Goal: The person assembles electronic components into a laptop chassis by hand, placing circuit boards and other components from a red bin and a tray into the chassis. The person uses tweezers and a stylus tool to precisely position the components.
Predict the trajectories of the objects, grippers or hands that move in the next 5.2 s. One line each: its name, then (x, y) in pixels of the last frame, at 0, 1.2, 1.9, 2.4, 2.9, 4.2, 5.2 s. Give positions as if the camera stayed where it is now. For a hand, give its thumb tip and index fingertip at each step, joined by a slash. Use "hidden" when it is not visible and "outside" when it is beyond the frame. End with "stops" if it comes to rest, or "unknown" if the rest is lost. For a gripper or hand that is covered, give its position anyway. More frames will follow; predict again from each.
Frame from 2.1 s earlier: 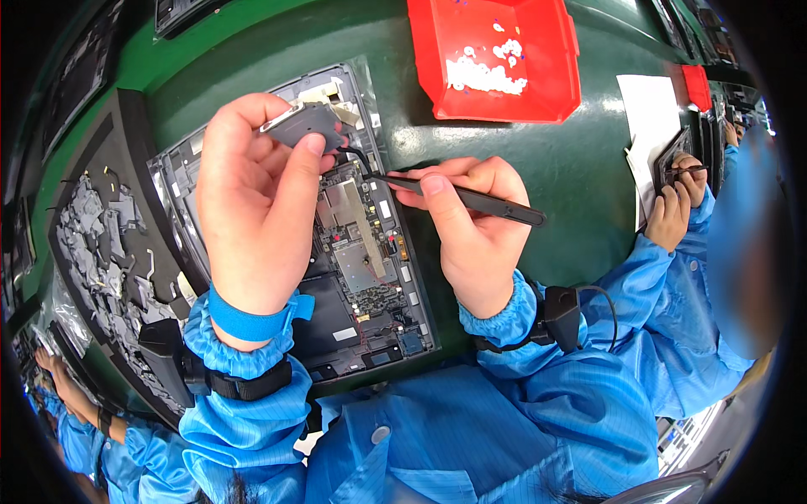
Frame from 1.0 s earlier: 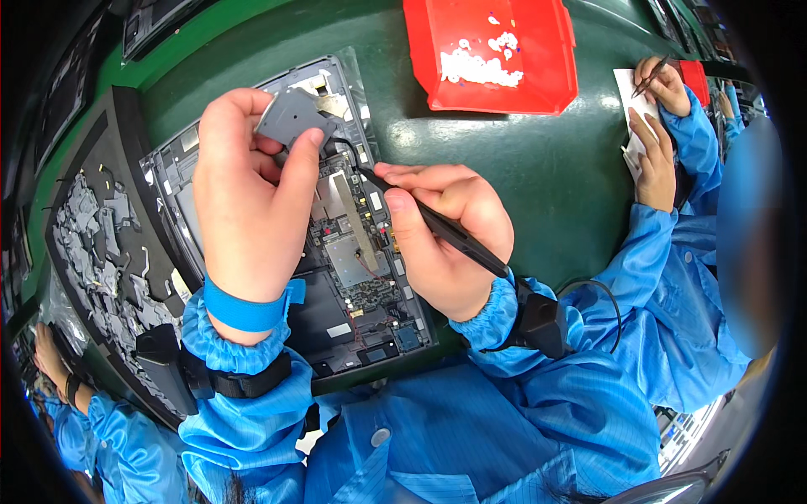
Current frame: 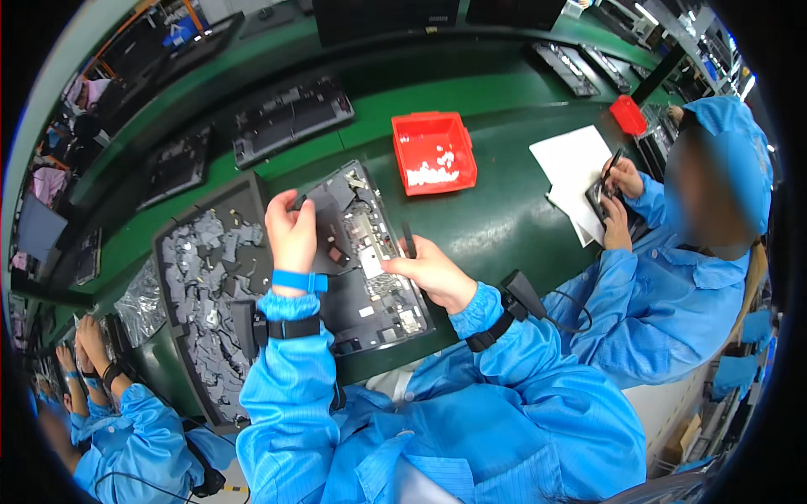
black tweezers: (409, 242) hidden hidden (390, 116) (427, 233) (442, 280) (460, 283)
gray laptop chassis: (351, 258) (399, 33) (318, 102) (281, 133) stops
gray laptop chassis: (293, 120) (282, 125) (187, 159) (345, 212) (370, 255) stops
left hand: (307, 203)/(290, 191) (251, 156)/(232, 164) (134, 215)/(143, 207) (254, 201)/(263, 197) (322, 208)/(314, 196) (412, 291)/(408, 280) (404, 300)/(410, 291)
right hand: (387, 264)/(389, 256) (440, 14)/(440, 22) (330, 68)/(332, 63) (376, 147)/(379, 153) (418, 249)/(418, 237) (438, 266)/(442, 263) (442, 296)/(445, 283)

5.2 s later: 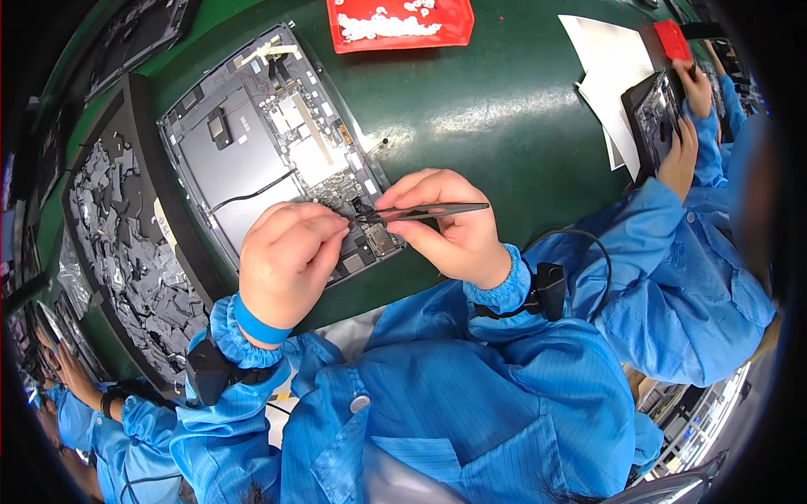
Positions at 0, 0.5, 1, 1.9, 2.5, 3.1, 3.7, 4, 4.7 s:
black tweezers: (424, 212) (420, 228) (424, 236) (428, 252) (414, 263) (452, 234) (487, 188) (398, 102) (361, 144)
small gray module with cable: hidden hidden hidden hidden hidden hidden (109, 251) (195, 85) (261, 71)
left hand: (332, 233)/(338, 223) (347, 254)/(355, 230) (363, 262)/(365, 247) (330, 285)/(342, 263) (301, 278)/(318, 253) (131, 185)/(122, 179) (112, 260)/(89, 225) (189, 99)/(187, 80) (260, 77)/(258, 63)
right hand: (392, 230)/(398, 210) (386, 230)/(397, 216) (392, 232)/(405, 218) (391, 250)/(414, 235) (384, 256)/(401, 249) (418, 234)/(446, 220) (441, 184)/(466, 152) (355, 116)/(365, 86) (335, 136)/(345, 118)

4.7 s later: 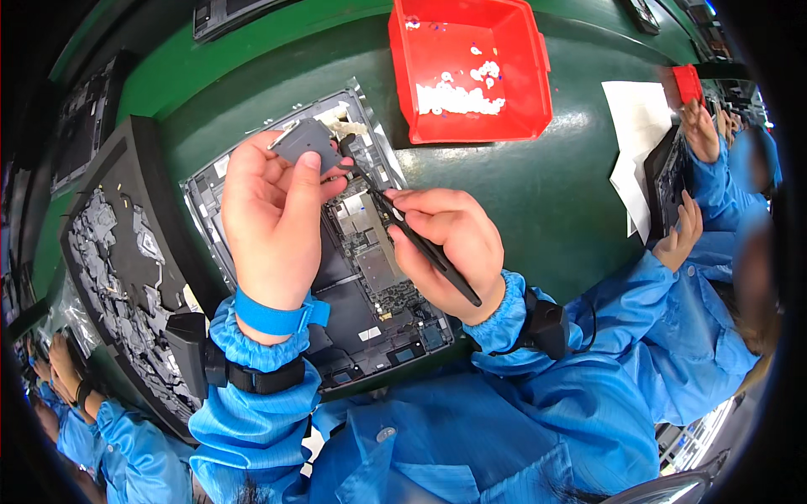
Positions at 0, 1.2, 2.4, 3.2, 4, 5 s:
black tweezers: (426, 247) (462, 203) (444, 224) (432, 230) (435, 248) hidden
gray laptop chassis: (328, 246) (328, 246) (328, 246) (328, 246) (315, 250) outside
small gray module with cable: (306, 144) (311, 145) (301, 139) (298, 136) (291, 322) hidden
left hand: (308, 154)/(301, 131) (313, 155)/(307, 131) (309, 150)/(292, 129) (341, 178)/(276, 107) (298, 332)/(271, 310) (632, 408)/(715, 398)
right hand: (394, 229)/(412, 219) (424, 198)/(441, 189) (398, 207)/(419, 202) (391, 212)/(413, 210) (402, 303)/(403, 275) unknown

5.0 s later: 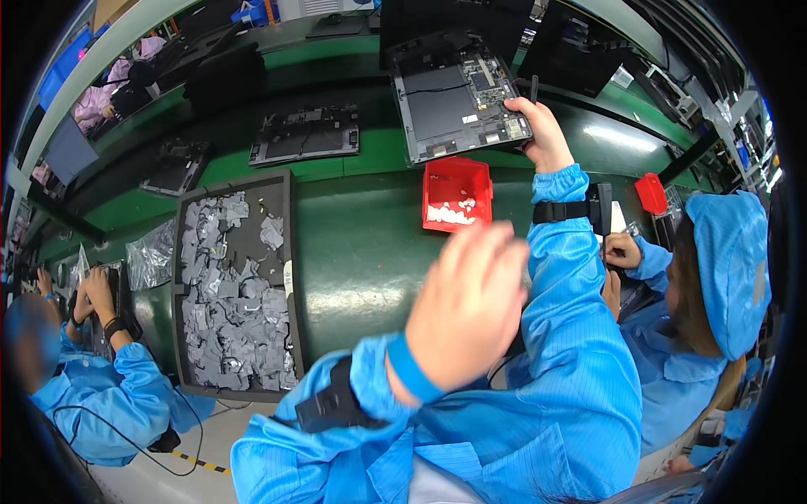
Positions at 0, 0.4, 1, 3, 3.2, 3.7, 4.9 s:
black tweezers: (533, 91) (536, 78) hidden (420, 305) (406, 312) hidden (430, 320)
gray laptop chassis: (456, 98) (470, 87) (442, 103) (444, 149) (444, 149) (444, 149) hidden
gray laptop chassis: (305, 134) (300, 140) (294, 135) (364, 269) stops
left hand: (501, 290)/(513, 247) (265, 136)/(251, 139) (247, 128)/(239, 144) (385, 305)/(391, 296) (385, 313)/(387, 308) (391, 312)/(391, 307) (384, 314)/(389, 306)
right hand: (507, 100)/(501, 102) (515, 85)/(510, 90) (490, 87)/(488, 87) (418, 296)/(420, 290) (399, 318)/(401, 310) (426, 277)/(429, 276) (412, 323)/(420, 312)

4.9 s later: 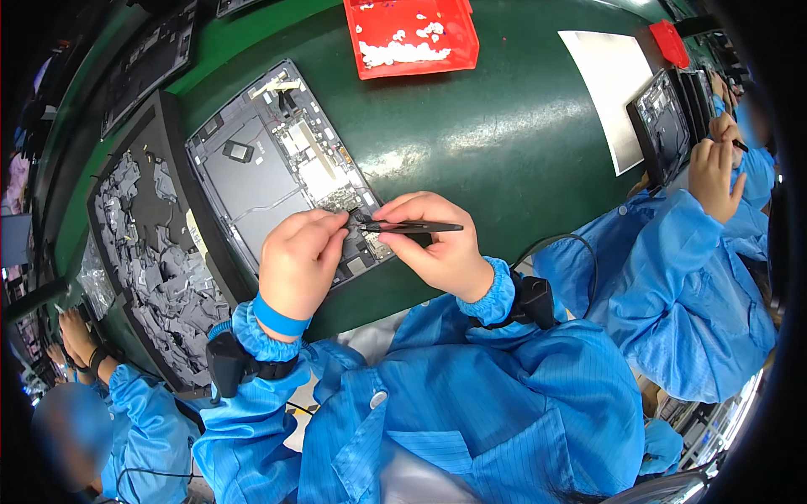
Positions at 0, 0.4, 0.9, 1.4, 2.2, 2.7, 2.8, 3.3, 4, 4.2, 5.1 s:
black tweezers: (410, 227) (409, 234) (409, 237) (407, 237) (446, 223) (453, 205) (460, 200) (403, 129) (399, 115) (400, 118) (380, 116)
small gray module with cable: hidden hidden hidden hidden hidden hidden hidden (131, 210) (279, 114) (243, 117) (254, 106)
left hand: (340, 233)/(343, 220) (342, 242)/(342, 234) (362, 266)/(363, 248) (367, 265)/(368, 248) (359, 269)/(371, 244) (172, 182)/(155, 184) (177, 187)/(160, 188) (121, 205)/(115, 209) (269, 130)/(266, 104) (242, 111)/(226, 122) (259, 105)/(256, 92)
right hand: (385, 238)/(390, 219) (380, 240)/(386, 225) (383, 239)/(388, 225) (383, 239)/(386, 227) (405, 228)/(420, 211) (416, 214)/(430, 192) (421, 209)/(437, 187) (364, 143)/(369, 113) (359, 130)/(367, 103) (361, 132)/(368, 104) (350, 129)/(368, 113)

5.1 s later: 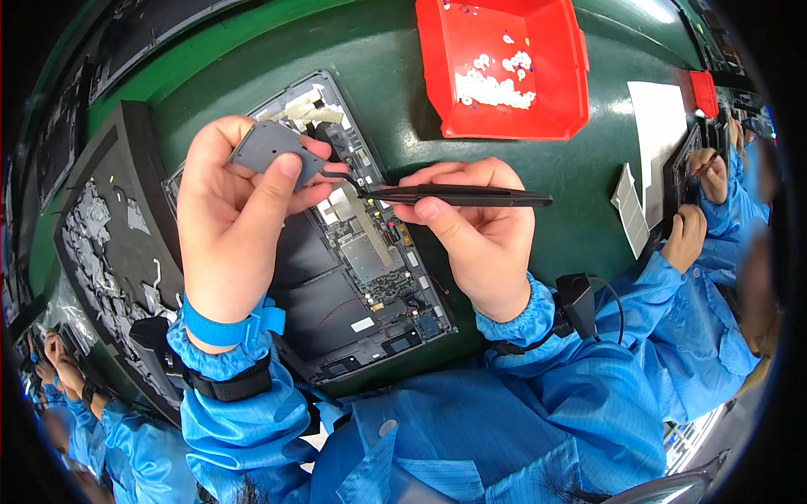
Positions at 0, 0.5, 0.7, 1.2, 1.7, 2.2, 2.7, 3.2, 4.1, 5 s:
black tweezers: (460, 195) (461, 194) (459, 192) (458, 195) (448, 206) (426, 229) (424, 223) (406, 199) hidden hidden
gray laptop chassis: (325, 239) (325, 239) (325, 239) (325, 239) (325, 239) (325, 239) (325, 239) (326, 226) outside outside
gray laptop chassis: (27, 161) (27, 161) (27, 161) (27, 161) (27, 161) (27, 161) (27, 161) (27, 161) (27, 161) (112, 88)
small gray module with cable: (277, 151) (292, 140) (294, 138) (292, 138) (286, 134) (296, 124) (298, 117) (304, 104) hidden hidden
left hand: (288, 153)/(278, 127) (304, 149)/(292, 124) (306, 146)/(293, 124) (305, 144)/(294, 124) (300, 141)/(275, 126) (336, 167)/(273, 106) (334, 162)/(279, 90) (298, 118)/(267, 95) (82, 380)/(57, 356) (197, 384)/(177, 378)
right hand: (420, 206)/(443, 185) (409, 188)/(434, 188) (405, 185)/(430, 188) (405, 185)/(428, 189) (396, 192)/(419, 193) (382, 205)/(408, 207) (392, 208)/(414, 208) (395, 222)/(417, 208) unknown

